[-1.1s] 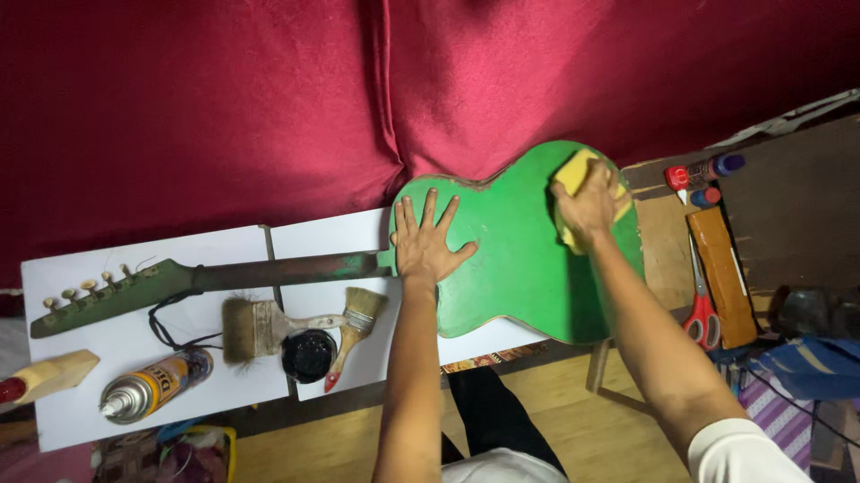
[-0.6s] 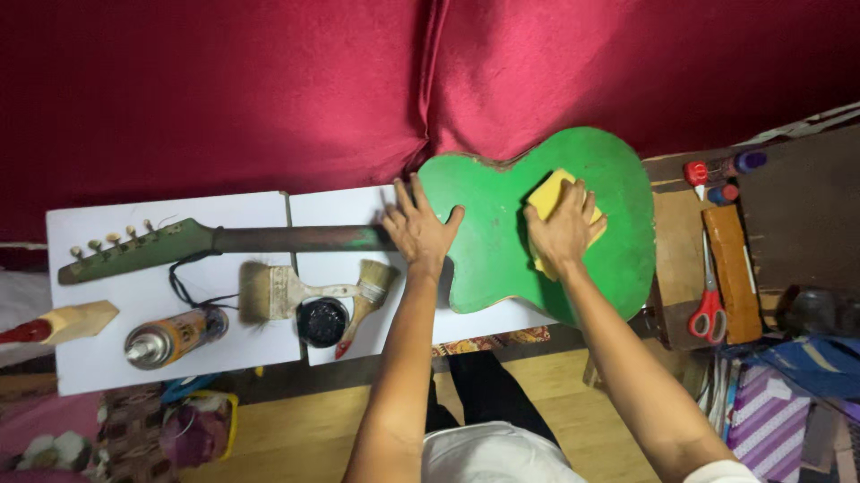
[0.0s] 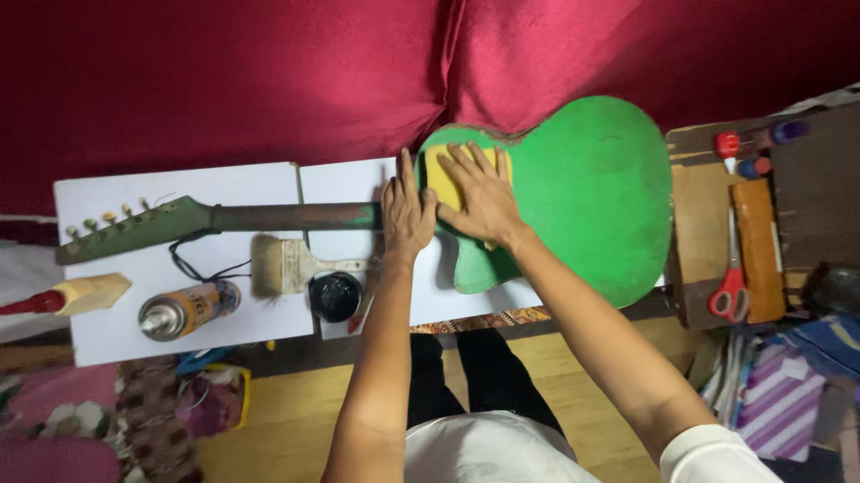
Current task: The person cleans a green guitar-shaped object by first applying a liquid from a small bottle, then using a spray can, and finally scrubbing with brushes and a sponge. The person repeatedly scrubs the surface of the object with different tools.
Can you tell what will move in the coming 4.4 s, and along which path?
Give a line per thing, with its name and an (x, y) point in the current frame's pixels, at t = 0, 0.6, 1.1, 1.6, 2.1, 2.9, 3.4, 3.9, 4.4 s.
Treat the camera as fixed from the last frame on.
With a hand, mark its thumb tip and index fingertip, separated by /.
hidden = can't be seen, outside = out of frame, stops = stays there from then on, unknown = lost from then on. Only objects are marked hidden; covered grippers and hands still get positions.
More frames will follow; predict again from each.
yellow sponge: (466, 185) (483, 203) (511, 224) (507, 233) (505, 223) (536, 232) (512, 198) (491, 167) (519, 186)
left hand: (433, 188)/(403, 152) (405, 177)/(396, 138) (424, 173)/(414, 151) (444, 178)/(409, 143) (449, 188)/(409, 149) (451, 184)/(410, 141) (448, 175)/(423, 132) (445, 169)/(426, 128) (443, 165)/(428, 126)
right hand: (444, 209)/(449, 155) (459, 232)/(469, 173) (478, 245)/(504, 192) (479, 256)/(498, 200) (472, 243)/(500, 191) (502, 251)/(528, 202) (478, 215)/(508, 170) (458, 192)/(478, 137) (483, 206)/(512, 159)

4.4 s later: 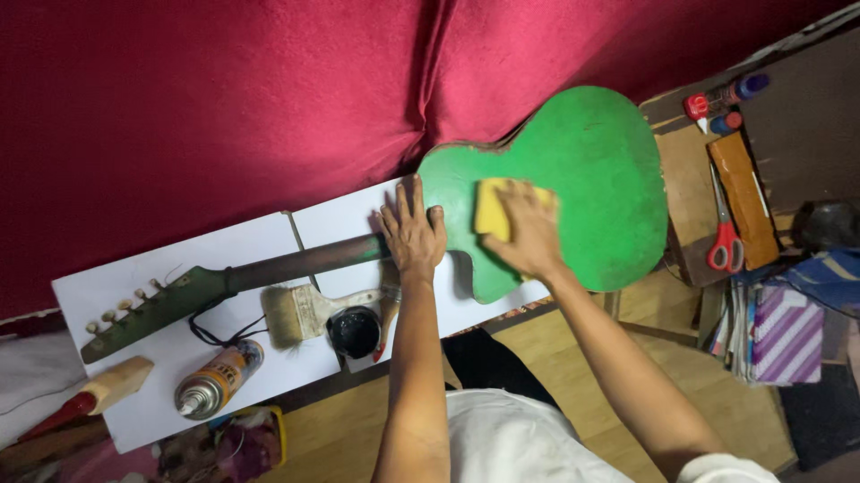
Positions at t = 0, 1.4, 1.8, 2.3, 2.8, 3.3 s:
yellow sponge: (515, 213) (577, 253) (615, 250) (613, 225) (583, 251) (529, 267)
right hand: (486, 239)/(502, 188) (539, 250)/(580, 222) (582, 236)/(624, 208) (582, 231)/(615, 192) (559, 279)/(575, 230) (503, 294)/(517, 241)

